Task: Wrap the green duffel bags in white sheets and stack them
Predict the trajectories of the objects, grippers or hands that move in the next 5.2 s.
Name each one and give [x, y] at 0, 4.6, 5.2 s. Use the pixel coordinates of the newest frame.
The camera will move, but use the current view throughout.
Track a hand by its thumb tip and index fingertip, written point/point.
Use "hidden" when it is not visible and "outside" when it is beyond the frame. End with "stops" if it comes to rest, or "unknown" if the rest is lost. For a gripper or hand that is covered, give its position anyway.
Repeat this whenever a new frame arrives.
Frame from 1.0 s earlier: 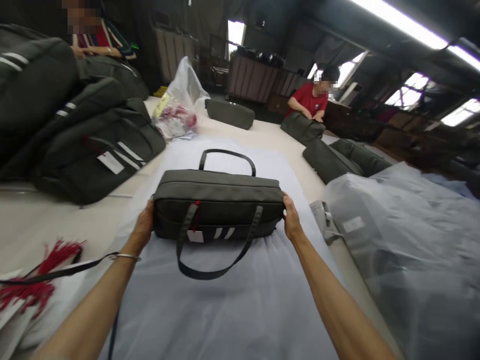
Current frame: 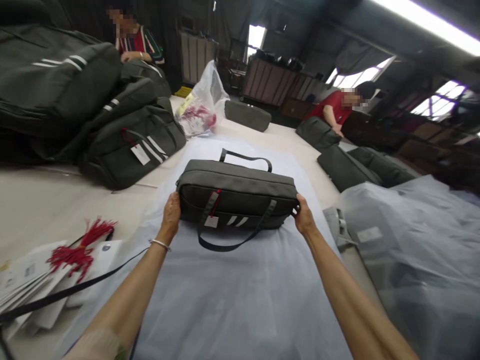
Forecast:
green duffel bag: [237, 196] [201, 199] [201, 199]

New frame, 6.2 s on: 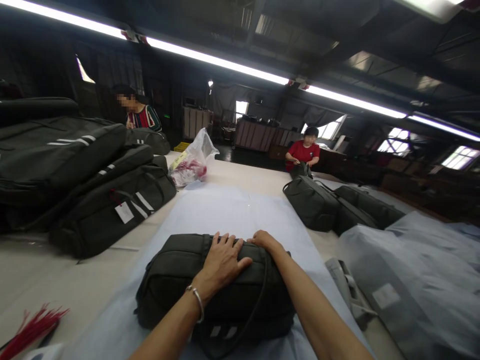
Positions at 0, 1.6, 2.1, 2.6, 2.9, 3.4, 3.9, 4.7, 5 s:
green duffel bag: [216, 287] [160, 280] [160, 280] [191, 275] [225, 268] [214, 338] stops
white wrapping sheet: [229, 218] [229, 218] [231, 222] [234, 211] [221, 209] [215, 232] [189, 237] [212, 228] [224, 237]
right hand: [248, 241]/[253, 243] [245, 204]/[248, 197] [247, 200]/[248, 199] [249, 202]/[249, 203] [248, 217]/[249, 221] [253, 260]/[255, 272] [266, 260]/[266, 266] [264, 292]/[262, 299] [263, 308]/[261, 320]

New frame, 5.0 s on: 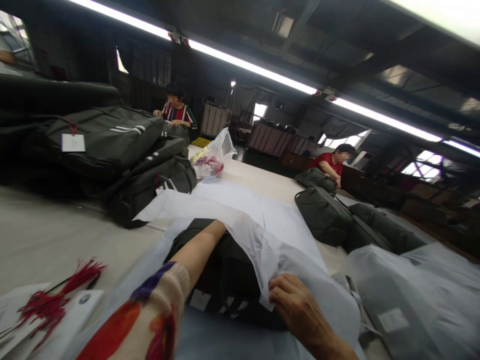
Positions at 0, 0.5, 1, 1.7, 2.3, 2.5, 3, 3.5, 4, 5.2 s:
white wrapping sheet: [251, 228] [243, 238] [226, 253] [229, 248] [222, 246] [222, 245] [220, 245] [221, 244] [216, 245] [204, 332]
right hand: [276, 296]/[274, 306] [296, 320]/[288, 331] [305, 335]/[291, 338] [301, 332]/[288, 330] [287, 329]/[283, 308] [295, 305]/[286, 297] [292, 298]/[286, 287] [279, 309]/[275, 306] [273, 321]/[267, 312] outside

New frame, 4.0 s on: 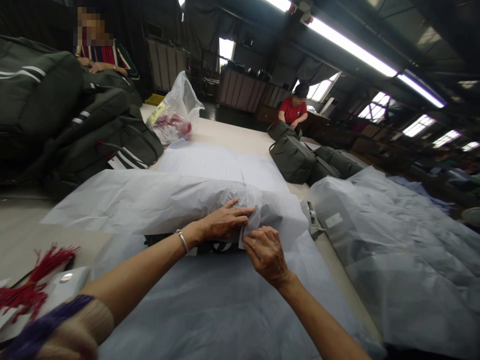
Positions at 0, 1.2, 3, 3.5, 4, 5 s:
white wrapping sheet: [195, 203] [205, 274] hidden hidden [191, 225] [195, 210]
right hand: [249, 243]/[244, 239] outside unknown

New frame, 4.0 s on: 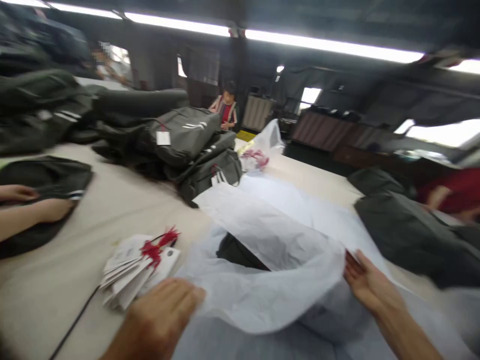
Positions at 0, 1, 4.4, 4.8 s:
white wrapping sheet: [277, 265] [279, 249] [315, 267] [301, 253]
left hand: [192, 307]/[211, 301] [247, 184]/[242, 181] [342, 271]/[350, 254] [351, 279]/[356, 256]
right hand: [353, 253]/[352, 251] [360, 249]/[352, 247] outside [371, 261]/[368, 256]

